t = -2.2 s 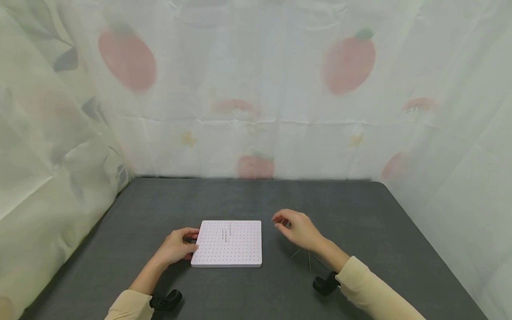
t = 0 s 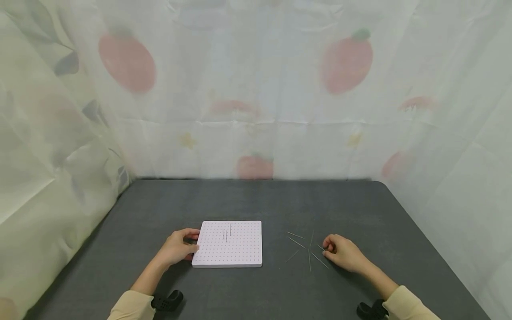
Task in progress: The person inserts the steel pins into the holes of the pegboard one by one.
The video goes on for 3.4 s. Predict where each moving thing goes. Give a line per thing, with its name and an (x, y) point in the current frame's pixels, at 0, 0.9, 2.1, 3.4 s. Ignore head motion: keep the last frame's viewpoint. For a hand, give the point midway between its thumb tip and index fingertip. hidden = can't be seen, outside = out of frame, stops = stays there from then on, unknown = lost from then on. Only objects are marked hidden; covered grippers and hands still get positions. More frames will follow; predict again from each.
thin steel pin: (322, 248) (323, 249) (312, 241) hidden
right hand: (319, 254) (320, 255) (309, 242) (277, 233)

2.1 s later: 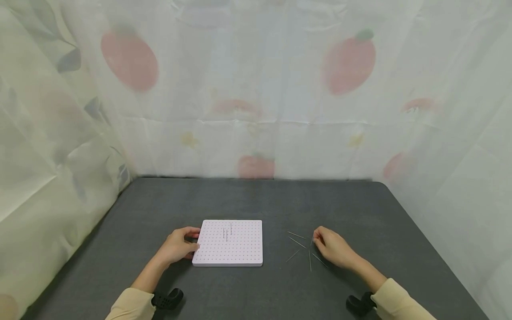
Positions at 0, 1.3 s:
right hand: (310, 242) (278, 233)

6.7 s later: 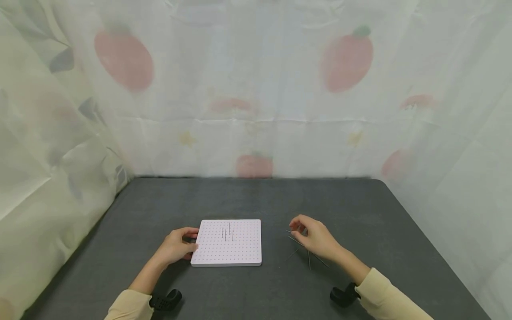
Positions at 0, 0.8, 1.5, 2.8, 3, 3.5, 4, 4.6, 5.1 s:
thin steel pin: (322, 261) (320, 260) (319, 258) (317, 257) (317, 258) (316, 258) (319, 255) (311, 244) (300, 236)
right hand: (286, 233) (306, 252) (312, 261) (314, 262) (314, 263) (315, 263) (315, 258) (309, 246) (295, 238)

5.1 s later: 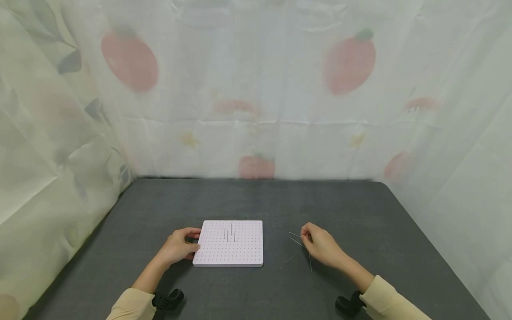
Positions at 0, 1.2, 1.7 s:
thin steel pin: (302, 237) (273, 231) (264, 230)
right hand: (297, 240) (269, 232) (260, 229)

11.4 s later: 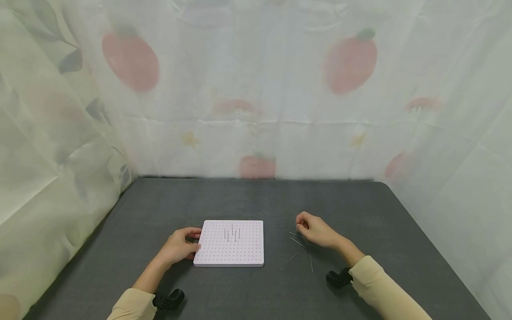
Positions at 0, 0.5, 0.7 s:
thin steel pin: (297, 228) (287, 228) (280, 228)
right hand: (292, 228) (281, 228) (274, 228)

